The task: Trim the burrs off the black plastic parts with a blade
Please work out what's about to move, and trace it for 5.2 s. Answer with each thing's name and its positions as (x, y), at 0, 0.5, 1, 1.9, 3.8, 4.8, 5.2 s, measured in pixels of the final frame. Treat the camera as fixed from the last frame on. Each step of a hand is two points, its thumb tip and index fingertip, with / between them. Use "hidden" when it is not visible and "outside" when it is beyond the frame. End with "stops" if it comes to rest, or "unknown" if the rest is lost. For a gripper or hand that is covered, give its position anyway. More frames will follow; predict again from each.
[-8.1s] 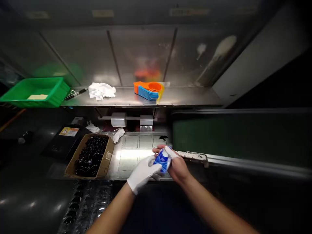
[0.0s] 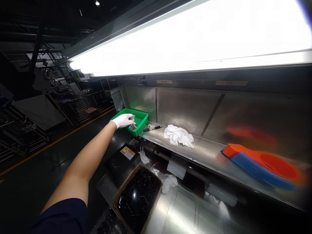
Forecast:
left hand: (135, 123)/(132, 123) (129, 114)/(128, 114) unknown

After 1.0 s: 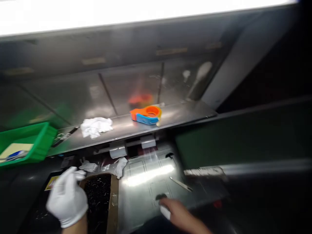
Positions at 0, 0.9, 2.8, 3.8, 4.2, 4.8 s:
black plastic part: hidden (309, 140) (239, 165) outside (220, 232) (219, 224)

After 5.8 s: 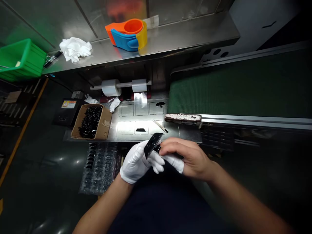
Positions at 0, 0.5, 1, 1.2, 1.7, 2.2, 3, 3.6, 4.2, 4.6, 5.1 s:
black plastic part: (153, 144) (107, 127) (89, 122) (85, 120) (76, 128) (67, 139) (101, 121) (60, 111) (58, 115) (76, 113) (82, 112)
metal utility knife: (161, 127) (161, 127) hidden hidden hidden hidden (158, 125) (94, 113) (91, 120) (105, 124) (105, 123)
left hand: (141, 147)/(159, 144) (102, 123)/(119, 123) (79, 125)/(93, 119) (78, 122)/(88, 118) (71, 128)/(81, 125) (62, 139)/(74, 135) (99, 120)/(106, 118) (50, 108)/(76, 101) (46, 110)/(79, 105) (67, 109)/(94, 107) (73, 107)/(96, 107)
right hand: (166, 161)/(160, 157) (111, 129)/(112, 131) (94, 123)/(98, 123) (90, 123)/(95, 121) (82, 129)/(81, 128) (95, 114)/(92, 113) (154, 126)/(158, 123) (82, 111)/(74, 107) (66, 129)/(79, 119) (97, 130)/(97, 122) (88, 128)/(102, 121)

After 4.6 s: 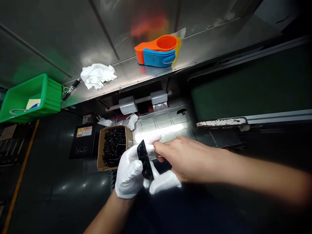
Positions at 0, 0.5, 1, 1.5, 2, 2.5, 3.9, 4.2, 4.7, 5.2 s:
black plastic part: (145, 160) (151, 155) (186, 149) (291, 139) (303, 131) (246, 140) (222, 146) (223, 146) (220, 149) (199, 145)
metal utility knife: (155, 155) (160, 153) (188, 150) (267, 149) (299, 109) hidden hidden (215, 126) (218, 132) (205, 128)
left hand: (142, 160)/(154, 143) (147, 155)/(156, 142) (190, 147)/(189, 138) (304, 136)/(282, 132) (309, 129)/(293, 122) (256, 138)/(241, 129) (228, 141)/(222, 139) (229, 142)/(221, 138) (225, 144)/(220, 143) (204, 145)/(195, 129)
right hand: (166, 171)/(162, 161) (160, 174)/(166, 158) (187, 169)/(194, 157) (282, 170)/(271, 158) outside/(297, 103) unknown

